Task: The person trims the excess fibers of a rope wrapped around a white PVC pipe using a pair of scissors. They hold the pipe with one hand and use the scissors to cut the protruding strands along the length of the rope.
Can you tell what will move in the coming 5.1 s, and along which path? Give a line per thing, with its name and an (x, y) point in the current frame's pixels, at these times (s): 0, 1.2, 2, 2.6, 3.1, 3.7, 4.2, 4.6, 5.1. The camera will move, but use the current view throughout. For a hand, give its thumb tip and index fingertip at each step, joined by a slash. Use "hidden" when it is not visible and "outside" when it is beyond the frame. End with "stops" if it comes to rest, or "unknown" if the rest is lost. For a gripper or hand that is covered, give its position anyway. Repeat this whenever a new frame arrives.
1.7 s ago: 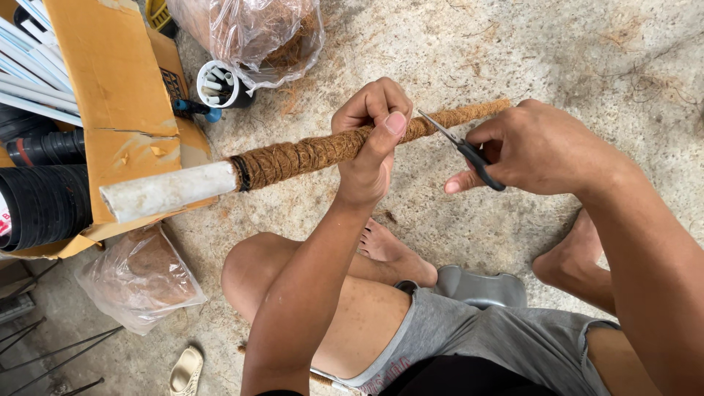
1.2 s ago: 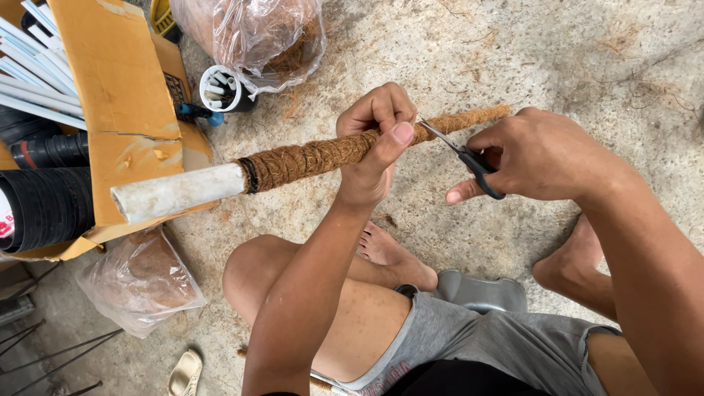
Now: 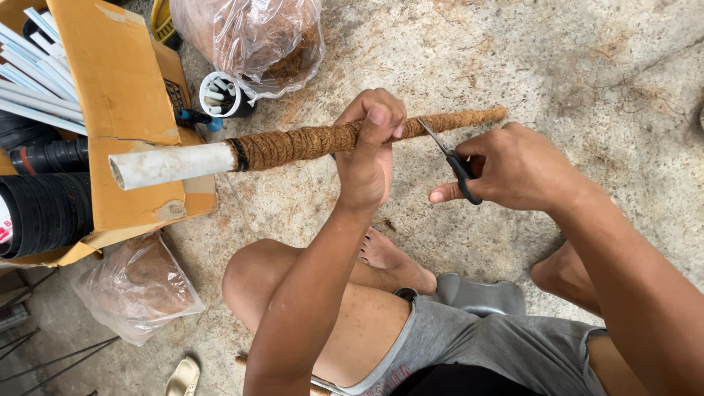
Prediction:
white PVC pipe wrapped in brown rope: (319, 141) (312, 124) (311, 117) (312, 117) (319, 112) (327, 117) (318, 119) (318, 115) (320, 123)
black-handled scissors: (453, 161) (434, 154) (439, 149) (438, 154) (450, 146) (470, 136) (444, 146) (444, 149) (451, 149)
left hand: (378, 114)/(381, 138) (358, 108)/(374, 105) (358, 110)/(378, 96) (359, 110)/(379, 92) (372, 109)/(392, 93) (392, 109)/(419, 93) (377, 100)/(405, 94) (366, 97)/(389, 112) (371, 108)/(383, 116)
right hand: (435, 202)/(489, 190) (409, 192)/(461, 184) (413, 187)/(468, 184) (414, 187)/(468, 185) (427, 188)/(485, 180) (452, 176)/(497, 166) (436, 173)/(473, 174) (426, 178)/(474, 180) (431, 186)/(484, 182)

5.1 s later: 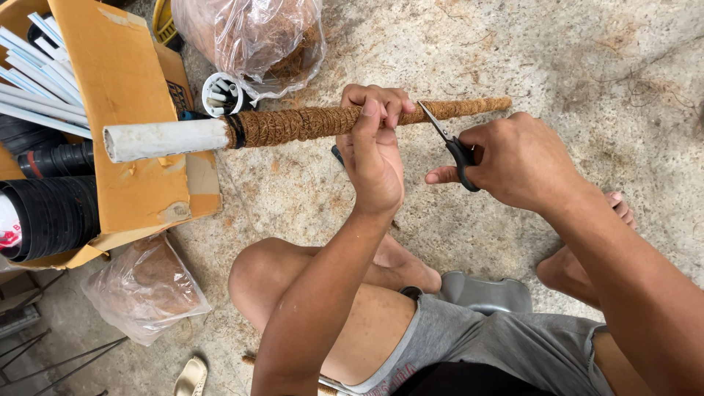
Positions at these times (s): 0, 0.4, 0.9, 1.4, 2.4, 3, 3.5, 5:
white PVC pipe wrapped in brown rope: (320, 122) (315, 105) (319, 103) (322, 99) (317, 104) (327, 117) (315, 121) (322, 125)
black-handled scissors: (453, 146) (446, 141) (453, 137) (461, 139) (469, 131) (471, 138) (461, 141) (450, 152)
left hand: (371, 106)/(383, 114) (379, 111)/(385, 93) (389, 114)/(402, 91) (397, 106)/(416, 91) (391, 102)/(406, 90) (392, 117)/(405, 104) (377, 135)/(375, 95) (393, 92)/(386, 117)
right hand: (433, 184)/(487, 179) (421, 180)/(478, 177) (425, 176)/(482, 174) (433, 175)/(493, 177) (444, 171)/(501, 161) (448, 176)/(505, 168) (439, 183)/(494, 173) (427, 194)/(484, 184)

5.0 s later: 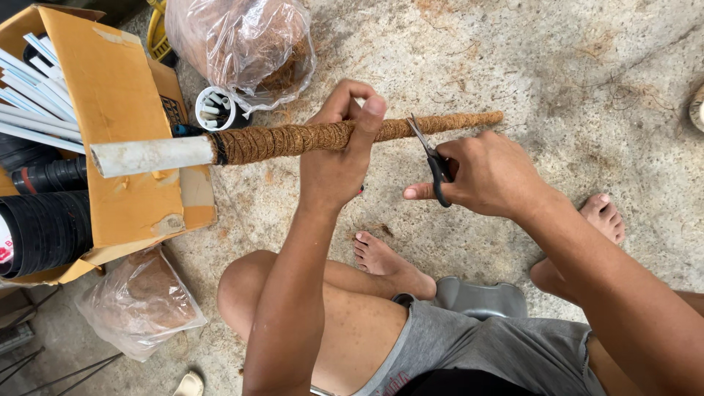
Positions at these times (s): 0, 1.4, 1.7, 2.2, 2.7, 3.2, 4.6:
white PVC pipe wrapped in brown rope: (308, 137) (312, 144) (311, 146) (318, 161) (309, 137) (314, 143) (320, 151)
black-handled scissors: (433, 161) (457, 161) (440, 163) (437, 166) (429, 170) (437, 162) (447, 168)
left hand: (373, 105)/(370, 128) (383, 139)/(372, 130) (387, 143)/(383, 134) (386, 154)/(386, 141) (390, 124)/(381, 122) (397, 137)/(389, 119) (408, 145)/(406, 125)
right hand: (413, 202)/(467, 191) (436, 196)/(490, 188) (418, 199)/(470, 191) (410, 201)/(469, 197) (404, 199)/(458, 199) (408, 190)/(463, 190) (423, 203)/(477, 201)

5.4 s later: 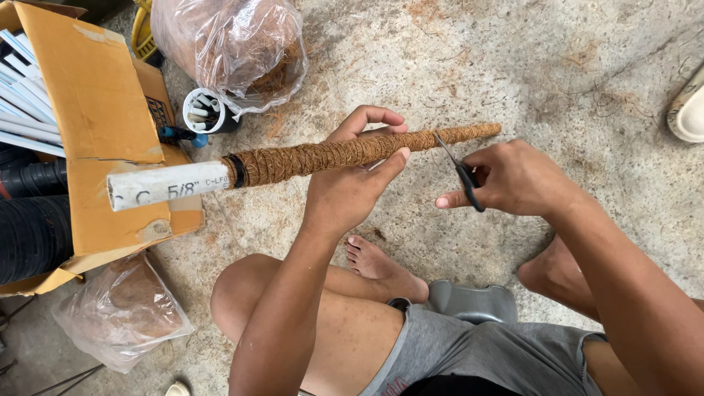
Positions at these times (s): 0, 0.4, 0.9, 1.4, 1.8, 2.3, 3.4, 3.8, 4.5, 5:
white PVC pipe wrapped in brown rope: (317, 157) (320, 165) (319, 166) (322, 173) (322, 174) (319, 175) (334, 190) (335, 192) (328, 187) (334, 195)
black-handled scissors: (462, 171) (454, 173) (456, 172) (460, 168) (464, 173) (466, 166) (473, 175) stops
left hand: (410, 151)/(400, 125) (410, 158)/(405, 131) (409, 161)/(406, 133) (406, 166)/(401, 141) (406, 167)/(399, 153) (403, 170)/(398, 155) (409, 184)/(410, 172) (407, 191)/(412, 177) (398, 191)/(406, 179) (397, 197)/(411, 190)
right hand: (442, 206)/(492, 200) (435, 217)/(488, 199) (435, 217)/(491, 205) (439, 204)/(490, 197) (448, 215)/(496, 197) (451, 207)/(500, 196) (461, 217)/(505, 196) stops

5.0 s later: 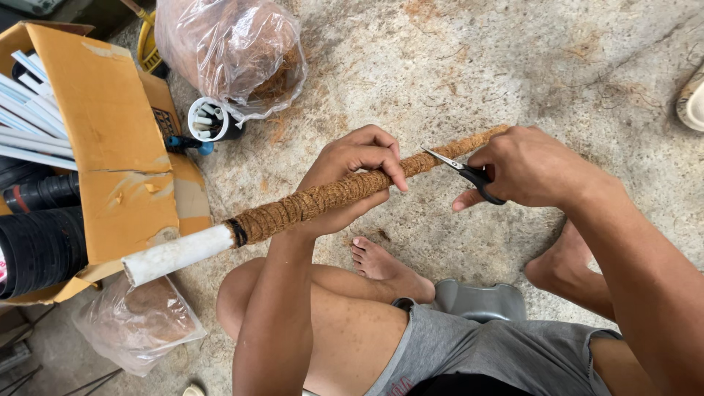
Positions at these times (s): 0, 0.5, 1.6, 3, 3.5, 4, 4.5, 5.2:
white PVC pipe wrapped in brown rope: (326, 197) (322, 195) (323, 191) (316, 174) (315, 169) stops
black-handled scissors: (466, 172) (471, 166) (467, 171) (450, 172) (455, 169) stops
left hand: (388, 197)/(400, 190) (385, 196)/(397, 187) (385, 193)/(395, 184) (389, 177)/(390, 168) (391, 173)/(392, 162) (390, 170)/(390, 157) stops
right hand: (458, 212)/(498, 192) (456, 205)/(500, 190) (450, 210)/(495, 192) (439, 213)/(479, 193) (439, 207)/(486, 191) stops

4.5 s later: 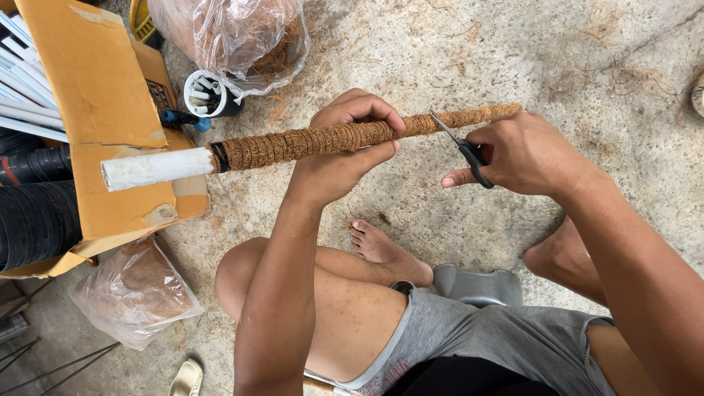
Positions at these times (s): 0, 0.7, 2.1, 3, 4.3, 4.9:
black-handled scissors: (465, 147) (465, 147) (464, 149) (463, 149) (462, 150) (450, 142)
right hand: (446, 188)/(498, 175) (445, 188)/(495, 175) (444, 188)/(494, 174) (443, 188)/(494, 174) (443, 189)/(493, 176) (425, 185)/(476, 168)

